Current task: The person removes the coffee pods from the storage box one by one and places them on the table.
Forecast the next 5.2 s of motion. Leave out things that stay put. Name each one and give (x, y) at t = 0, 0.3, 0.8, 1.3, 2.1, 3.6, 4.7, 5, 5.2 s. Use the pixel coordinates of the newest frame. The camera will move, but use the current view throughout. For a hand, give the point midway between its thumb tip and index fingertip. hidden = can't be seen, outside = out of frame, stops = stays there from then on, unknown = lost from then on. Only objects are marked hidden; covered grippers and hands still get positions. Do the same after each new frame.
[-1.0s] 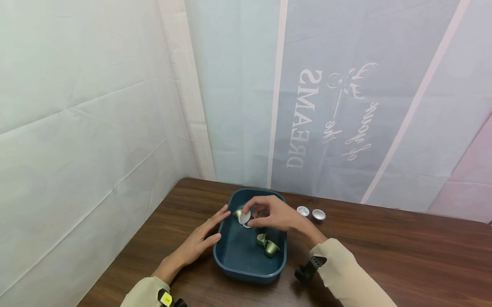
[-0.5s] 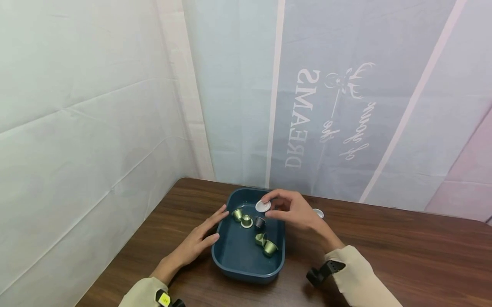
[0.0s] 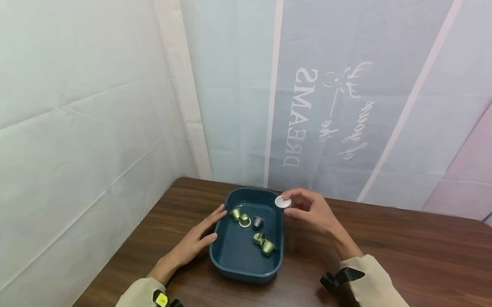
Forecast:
dark blue coffee pod with silver lid: (283, 203) (292, 202) (317, 201) (331, 204) (334, 212) (331, 218) stops
right hand: (289, 207) (298, 206) (324, 205) (337, 210) (341, 218) (336, 224) (336, 221) (337, 219) (339, 215)

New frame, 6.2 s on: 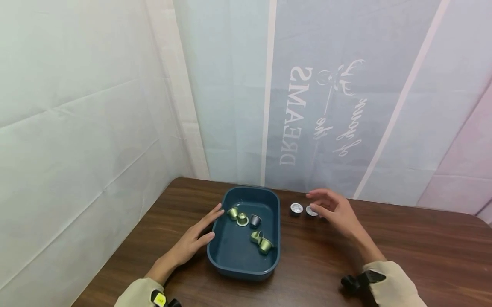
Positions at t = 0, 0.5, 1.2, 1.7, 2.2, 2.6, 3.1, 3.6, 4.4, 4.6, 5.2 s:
green coffee pod with silver lid: (233, 213) (233, 213) (233, 213) (233, 213) (233, 213) (233, 213) (233, 214) (234, 214) (234, 224) (234, 224) (234, 220)
right hand: (315, 202) (287, 198) (258, 198) (244, 200) (238, 204) (235, 207) (235, 211) (235, 217) (232, 228) (232, 228) (234, 224)

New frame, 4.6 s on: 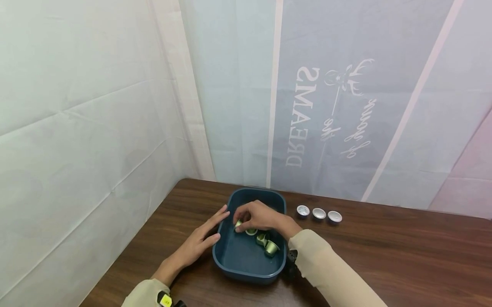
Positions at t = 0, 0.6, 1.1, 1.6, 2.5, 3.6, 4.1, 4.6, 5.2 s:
green coffee pod with silver lid: (239, 225) (240, 221) (251, 205) (281, 200) (346, 201) (351, 222) stops
right hand: (237, 230) (239, 226) (254, 209) (287, 205) (353, 208) (358, 228) (358, 230) (357, 227) (363, 217)

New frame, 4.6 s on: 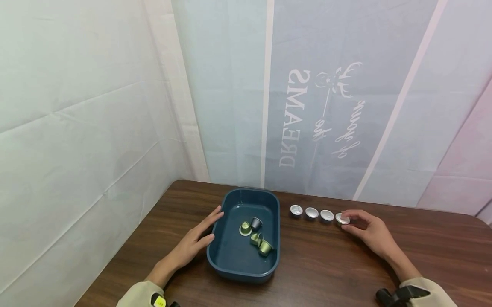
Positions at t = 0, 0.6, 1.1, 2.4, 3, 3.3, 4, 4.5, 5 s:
green coffee pod with silver lid: (245, 229) (245, 229) (245, 229) (245, 229) (245, 229) (244, 228) (241, 232) (238, 234) (239, 237)
right hand: (349, 224) (353, 215) (327, 208) (245, 221) (245, 227) (243, 229) (240, 236) (238, 241) (238, 247)

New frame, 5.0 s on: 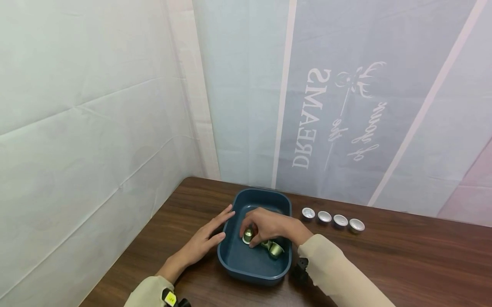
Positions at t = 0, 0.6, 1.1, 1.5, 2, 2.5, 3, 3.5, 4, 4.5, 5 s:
green coffee pod with silver lid: (249, 235) (248, 233) (251, 227) (255, 225) (258, 219) (275, 212) (293, 211) (308, 216) (309, 227) (310, 231) (309, 231)
right hand: (248, 245) (248, 240) (248, 232) (252, 229) (259, 223) (277, 215) (297, 216) (311, 220) (311, 231) (310, 236) (311, 237)

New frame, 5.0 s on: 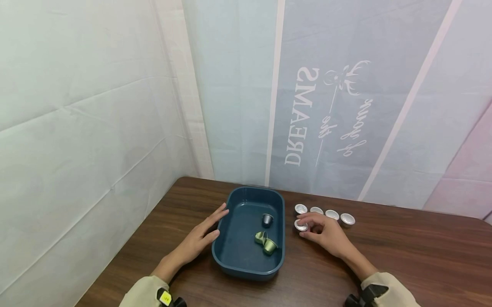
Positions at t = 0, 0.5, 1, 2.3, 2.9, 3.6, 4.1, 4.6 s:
right hand: (303, 232) (305, 232) (308, 228) (294, 220) (269, 229) (263, 239) (254, 241) (251, 242)

